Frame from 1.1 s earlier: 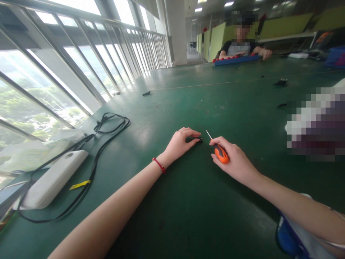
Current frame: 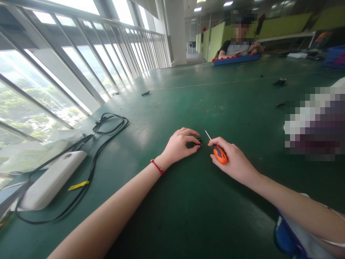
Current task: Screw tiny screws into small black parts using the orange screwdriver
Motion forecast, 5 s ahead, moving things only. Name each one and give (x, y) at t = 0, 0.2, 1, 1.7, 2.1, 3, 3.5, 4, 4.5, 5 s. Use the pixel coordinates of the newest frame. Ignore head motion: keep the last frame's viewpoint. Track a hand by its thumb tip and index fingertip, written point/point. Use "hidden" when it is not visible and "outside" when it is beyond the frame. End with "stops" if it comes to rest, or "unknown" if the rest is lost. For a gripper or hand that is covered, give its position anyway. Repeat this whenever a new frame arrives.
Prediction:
orange and black screwdriver: (217, 150) (218, 150) (217, 150) (217, 150) (217, 150) (217, 150) (225, 145) (227, 151) (225, 150) (227, 149)
small black plastic part: (193, 143) (193, 143) (131, 128) (130, 128) (129, 128) (130, 128) (187, 130) (192, 137) stops
left hand: (199, 146)/(200, 146) (198, 145)/(200, 145) (134, 130)/(131, 129) (129, 128)/(126, 128) (128, 128)/(126, 127) (130, 130)/(128, 129) (187, 132)/(190, 130) (195, 139)/(197, 137) stops
right hand: (213, 157)/(209, 149) (212, 157)/(209, 149) (213, 157)/(209, 150) (212, 157)/(209, 150) (212, 158)/(209, 150) (212, 158)/(209, 150) (214, 149)/(214, 144) (221, 149)/(217, 150) (218, 150)/(215, 152) (221, 147)/(217, 150)

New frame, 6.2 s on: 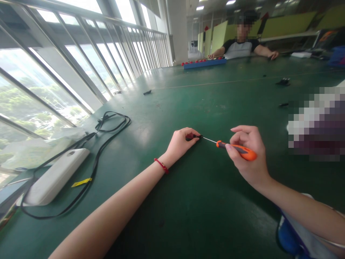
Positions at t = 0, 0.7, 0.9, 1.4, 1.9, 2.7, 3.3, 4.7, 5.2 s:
orange and black screwdriver: (231, 147) (229, 140) (230, 148) (229, 147) (229, 143) (235, 144) (236, 141) (234, 140) (234, 137)
right hand: (226, 145)/(230, 137) (226, 146)/(231, 135) (223, 147)/(226, 142) (223, 147)/(224, 145) (225, 146)/(227, 139) (227, 141)/(230, 138) (229, 139)/(232, 136) (229, 139)/(232, 135) (230, 141)/(235, 131)

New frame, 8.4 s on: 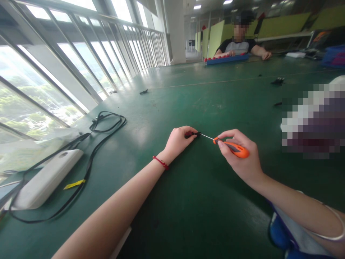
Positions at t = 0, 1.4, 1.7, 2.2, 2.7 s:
orange and black screwdriver: (226, 145) (227, 145) (225, 138) (226, 144) (225, 143)
right hand: (218, 143)/(220, 138) (220, 144)/(222, 134) (221, 143)/(225, 132) (219, 142)/(223, 134) (219, 144)/(220, 139)

